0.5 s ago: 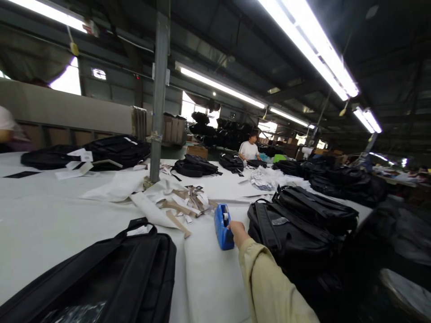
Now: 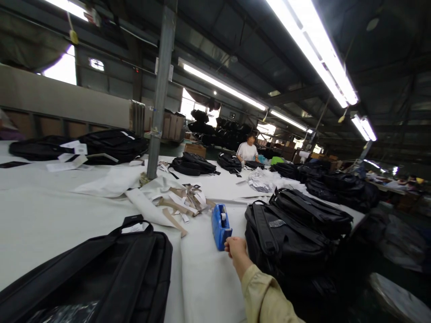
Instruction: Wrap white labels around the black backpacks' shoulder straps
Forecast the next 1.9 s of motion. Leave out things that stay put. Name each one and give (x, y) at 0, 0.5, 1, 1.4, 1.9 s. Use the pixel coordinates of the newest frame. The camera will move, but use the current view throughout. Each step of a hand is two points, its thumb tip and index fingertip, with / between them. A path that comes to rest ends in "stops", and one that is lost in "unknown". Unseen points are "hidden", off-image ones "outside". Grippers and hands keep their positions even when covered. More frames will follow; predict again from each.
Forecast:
piece of clear tape: (226, 244) (209, 259) outside outside outside
right hand: (228, 239)/(226, 243) (208, 258)/(207, 264) outside outside outside

